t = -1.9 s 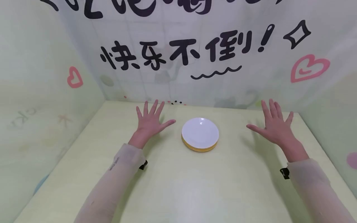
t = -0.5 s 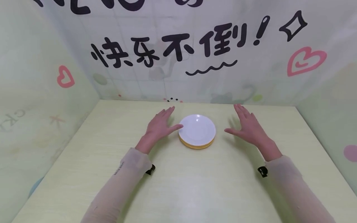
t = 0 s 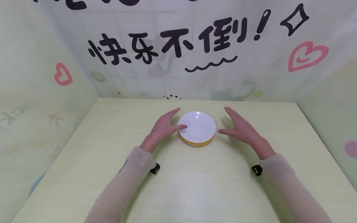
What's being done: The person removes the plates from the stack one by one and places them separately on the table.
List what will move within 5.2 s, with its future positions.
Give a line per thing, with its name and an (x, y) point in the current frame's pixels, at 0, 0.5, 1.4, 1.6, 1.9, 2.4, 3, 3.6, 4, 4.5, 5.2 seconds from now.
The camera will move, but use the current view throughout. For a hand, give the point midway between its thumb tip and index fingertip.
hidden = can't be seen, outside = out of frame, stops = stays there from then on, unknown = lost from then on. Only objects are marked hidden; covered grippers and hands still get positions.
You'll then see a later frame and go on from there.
white plate: (197, 127) (197, 127) (194, 127) (192, 126) (191, 126) (183, 119) (173, 112) (166, 109) (164, 109) (162, 112) (162, 113)
left hand: (178, 117) (179, 122) (174, 123) (173, 123) (171, 121) (163, 116) (153, 110) (147, 109) (145, 110) (144, 112) (139, 111)
right hand: (217, 119) (210, 124) (203, 128) stops

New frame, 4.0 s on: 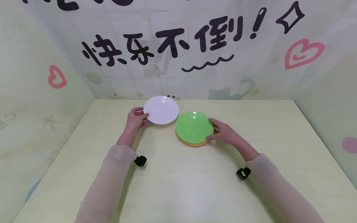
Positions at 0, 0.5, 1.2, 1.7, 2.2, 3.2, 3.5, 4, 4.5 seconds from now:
left hand: (142, 111) (141, 114) (136, 112) (142, 112) (152, 114) (169, 120) (173, 122) stops

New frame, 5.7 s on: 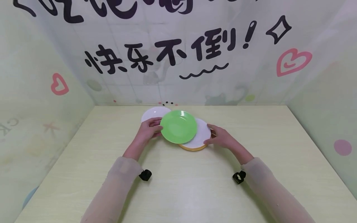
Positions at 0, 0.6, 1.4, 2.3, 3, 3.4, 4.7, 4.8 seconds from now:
green plate: (178, 127) (163, 119) (141, 113) (126, 115) (124, 118) stops
left hand: (157, 123) (141, 118) (120, 116) (108, 121) (104, 125) (100, 123) (128, 116) (131, 116)

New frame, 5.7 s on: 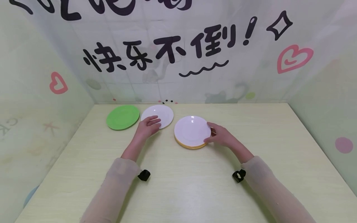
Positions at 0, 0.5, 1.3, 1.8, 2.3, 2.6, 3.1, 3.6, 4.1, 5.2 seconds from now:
white plate: (192, 131) (192, 131) (191, 131) (188, 131) (172, 131) (161, 135) (153, 143) (151, 146) stops
left hand: (154, 120) (166, 126) (171, 130) (167, 127) (152, 125) (141, 128) (134, 134) (134, 136) (134, 129) (151, 123)

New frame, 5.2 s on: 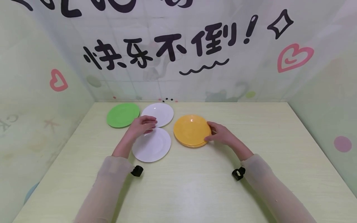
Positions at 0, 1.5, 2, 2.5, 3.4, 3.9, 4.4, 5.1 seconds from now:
orange plate: (192, 129) (192, 129) (191, 129) (179, 125) (151, 124) (140, 126) (130, 129) (121, 134)
left hand: (151, 121) (171, 123) (170, 123) (158, 119) (129, 120) (118, 123) (110, 126) (101, 132)

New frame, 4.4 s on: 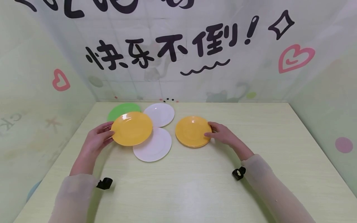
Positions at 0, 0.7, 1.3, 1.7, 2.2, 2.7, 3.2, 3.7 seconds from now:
orange plate: (132, 129) (123, 134) (116, 139) (113, 142) stops
left hand: (111, 126) (103, 131) (97, 135) (92, 138) (90, 140) (94, 138) (93, 139) unknown

